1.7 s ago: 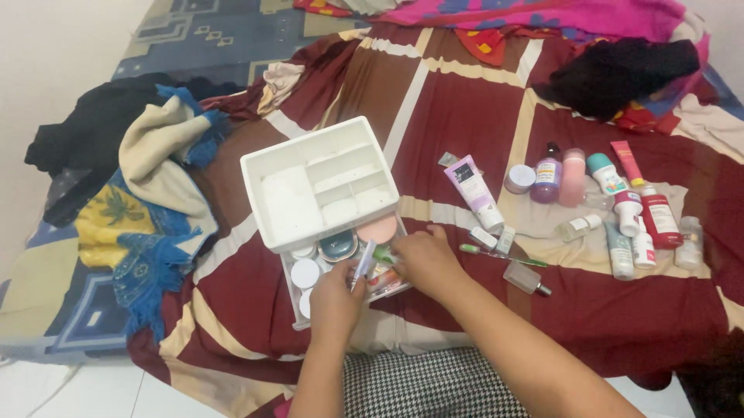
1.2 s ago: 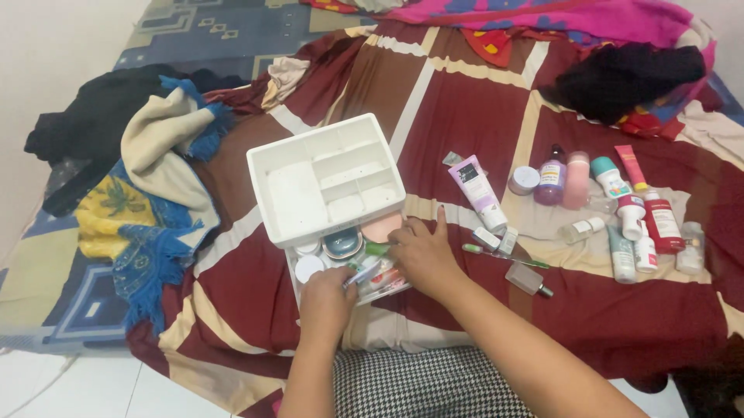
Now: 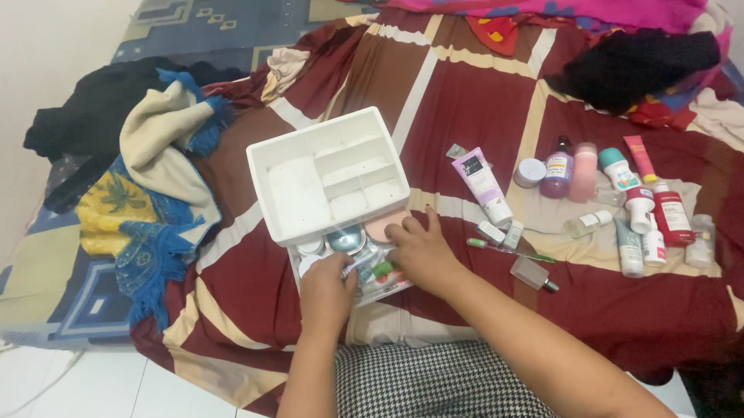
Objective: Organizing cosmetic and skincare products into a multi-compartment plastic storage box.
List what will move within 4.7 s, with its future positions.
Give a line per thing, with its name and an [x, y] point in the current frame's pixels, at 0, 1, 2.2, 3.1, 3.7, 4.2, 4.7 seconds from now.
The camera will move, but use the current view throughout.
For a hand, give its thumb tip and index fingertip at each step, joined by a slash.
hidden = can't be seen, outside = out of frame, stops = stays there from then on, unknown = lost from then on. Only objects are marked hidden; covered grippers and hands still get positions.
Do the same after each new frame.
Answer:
small white box: [491, 232] [491, 232] [508, 236] [374, 258] [389, 259] [393, 257] [340, 250]
small white-grey box: [513, 235] [513, 235] [504, 229] [390, 250] [413, 256] stops
left hand: [354, 273]/[349, 265] [398, 278]/[398, 253] [515, 249]/[506, 213] [384, 286]/[373, 244] [390, 291]/[374, 252] [389, 278]/[382, 262] [355, 291]/[333, 258]
right hand: [397, 270]/[395, 262] [449, 249]/[444, 235] [503, 243]/[507, 227] [397, 256]/[393, 240] [430, 267]/[421, 243] [406, 275]/[408, 258] [352, 272]/[353, 251]

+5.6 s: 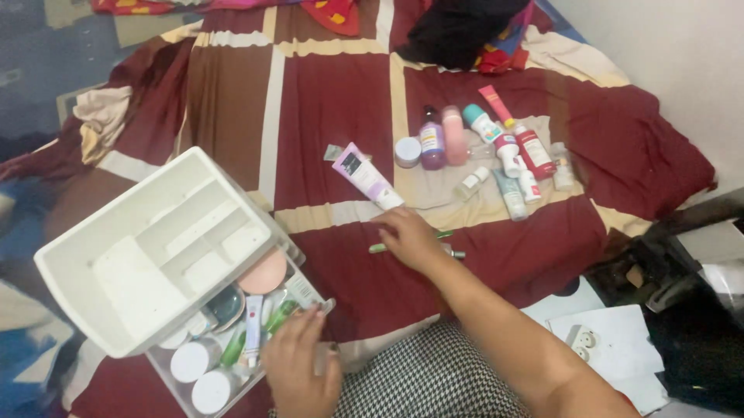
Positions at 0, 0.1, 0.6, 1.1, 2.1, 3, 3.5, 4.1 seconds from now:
green toothbrush: [409, 242] [411, 241] [409, 244] [299, 302] [256, 324] [249, 327] [254, 325] [247, 324]
left hand: [330, 350]/[319, 311] [376, 327]/[368, 291] [377, 259]/[369, 243] [251, 365]/[206, 320] [182, 389]/[164, 337] [154, 402]/[154, 350] [215, 393]/[204, 378] [240, 377]/[216, 356]
right hand: [382, 231]/[376, 222] [426, 225]/[419, 217] [444, 241]/[441, 232] [351, 272]/[338, 263] [303, 325]/[307, 308] [284, 336]/[280, 321] [269, 312]/[259, 303] [263, 299]/[251, 282]

